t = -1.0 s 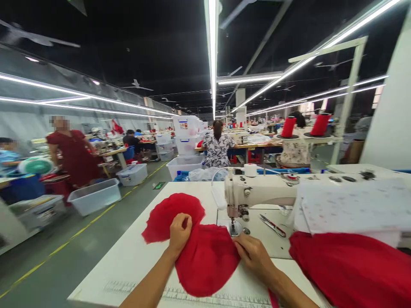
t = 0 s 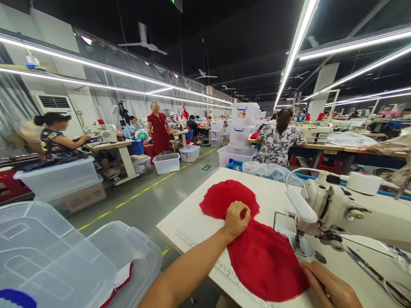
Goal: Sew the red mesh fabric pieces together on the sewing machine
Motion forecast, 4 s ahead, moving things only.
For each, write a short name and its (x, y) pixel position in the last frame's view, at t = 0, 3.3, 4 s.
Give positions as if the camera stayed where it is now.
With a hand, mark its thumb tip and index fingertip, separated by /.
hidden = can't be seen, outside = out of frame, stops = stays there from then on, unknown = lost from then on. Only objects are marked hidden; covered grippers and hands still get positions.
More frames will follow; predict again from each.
rounded red mesh fabric piece: (266, 259) (266, 254) (253, 242)
left hand: (246, 209)/(248, 215) (279, 238)/(290, 241) (280, 250)/(290, 246)
right hand: (305, 274)/(297, 266) outside (329, 301)/(318, 299)

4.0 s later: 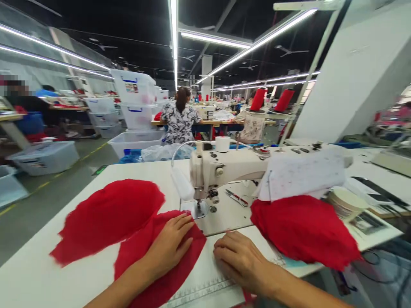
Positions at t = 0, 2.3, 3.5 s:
stack of red mesh fabric: (303, 228) (303, 228) (304, 237)
rounded red mesh fabric piece: (159, 255) (205, 214) (205, 214)
left hand: (187, 239)/(195, 226) (275, 236)/(274, 204) (336, 261)/(309, 212)
right hand: (220, 259)/(215, 263) (404, 245)/(384, 233) (371, 265)/(340, 251)

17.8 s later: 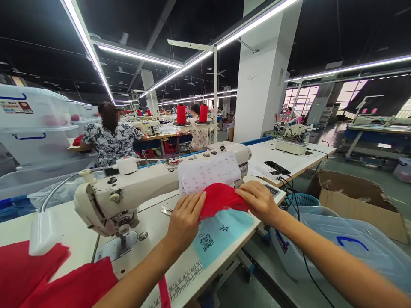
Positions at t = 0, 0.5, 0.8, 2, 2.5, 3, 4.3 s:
rounded red mesh fabric piece: (77, 288) (77, 288) (77, 288) (77, 288) outside outside (74, 301)
oval red mesh fabric piece: (222, 198) (221, 225) (223, 224) (230, 230) stops
left hand: (193, 211)/(206, 196) (193, 234)/(207, 229) (200, 256)/(212, 236) outside outside outside/(105, 300) (108, 300)/(121, 250)
right hand: (242, 197)/(232, 196) (248, 220)/(240, 216) (249, 219)/(240, 218) (215, 273)/(202, 267) (132, 301)/outside (134, 294)/(127, 307) (132, 270)/(127, 280)

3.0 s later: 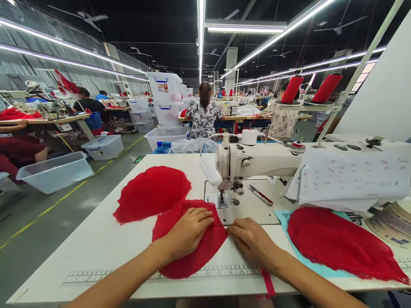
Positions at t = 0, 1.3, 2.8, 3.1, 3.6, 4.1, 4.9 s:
rounded red mesh fabric piece: (189, 239) (197, 210) (197, 204) (196, 203) (196, 195) (196, 195) (201, 233)
left hand: (205, 226)/(216, 222) (214, 223)/(220, 195) (219, 235)/(225, 219) (216, 231)/(223, 216) (215, 216)/(222, 203) (210, 208)/(213, 197) (215, 231)/(221, 220)
right hand: (234, 232)/(228, 237) (229, 214)/(224, 218) (230, 215)/(226, 219) (229, 213)/(227, 220) (226, 210)/(222, 207) (227, 210)/(224, 207) (233, 208)/(227, 210)

